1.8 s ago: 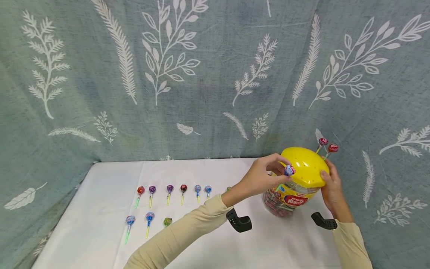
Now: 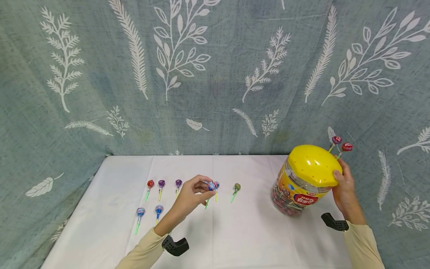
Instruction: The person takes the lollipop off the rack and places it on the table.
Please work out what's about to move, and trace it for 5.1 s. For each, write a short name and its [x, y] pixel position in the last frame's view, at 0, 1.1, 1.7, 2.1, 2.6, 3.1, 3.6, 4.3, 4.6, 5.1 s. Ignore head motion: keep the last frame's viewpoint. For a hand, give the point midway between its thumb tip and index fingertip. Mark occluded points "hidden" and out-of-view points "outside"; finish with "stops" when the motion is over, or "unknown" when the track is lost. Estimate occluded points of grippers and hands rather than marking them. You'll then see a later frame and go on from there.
blue lollipop with green stick: [212, 187] [190, 206] [190, 210] [191, 211] [191, 219] stops
left hand: [206, 187] [186, 206] [185, 209] [185, 210] [187, 204] [205, 192] [225, 181] [255, 164] [268, 154] [289, 141]

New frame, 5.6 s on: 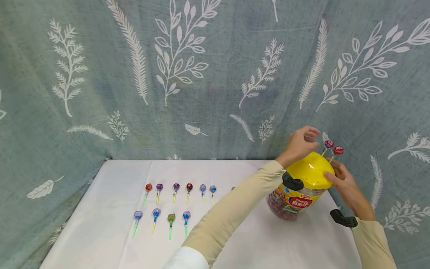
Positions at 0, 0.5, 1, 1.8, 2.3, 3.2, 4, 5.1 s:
purple lollipop with yellow stick: [329, 144] [329, 145] [325, 135] [305, 132] [294, 146] [253, 155] [234, 172] [206, 196]
left hand: [311, 139] [324, 147] [322, 134] [301, 132] [290, 146] [249, 155] [230, 172] [204, 196]

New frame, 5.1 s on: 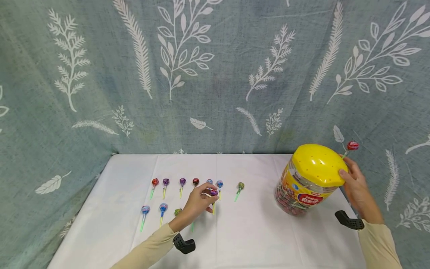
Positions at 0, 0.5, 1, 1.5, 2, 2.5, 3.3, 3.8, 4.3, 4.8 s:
purple lollipop with yellow stick: [213, 193] [209, 203] [209, 209] [208, 210] [207, 217] stops
left hand: [210, 192] [206, 202] [205, 208] [205, 210] [214, 200] [234, 188] [269, 168] [293, 154] [318, 146] [336, 140]

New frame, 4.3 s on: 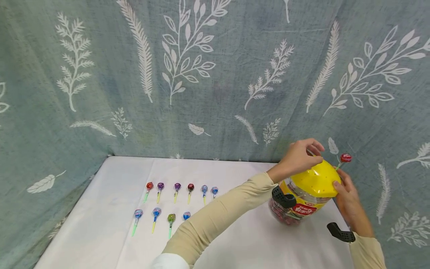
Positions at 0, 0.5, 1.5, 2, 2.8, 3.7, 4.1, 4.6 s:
red lollipop with green stick: [345, 158] [345, 158] [346, 158] [340, 149] [307, 161] [267, 182] [250, 192] [233, 198]
left hand: [313, 155] [331, 150] [338, 159] [336, 148] [302, 161] [264, 182] [247, 191] [230, 198]

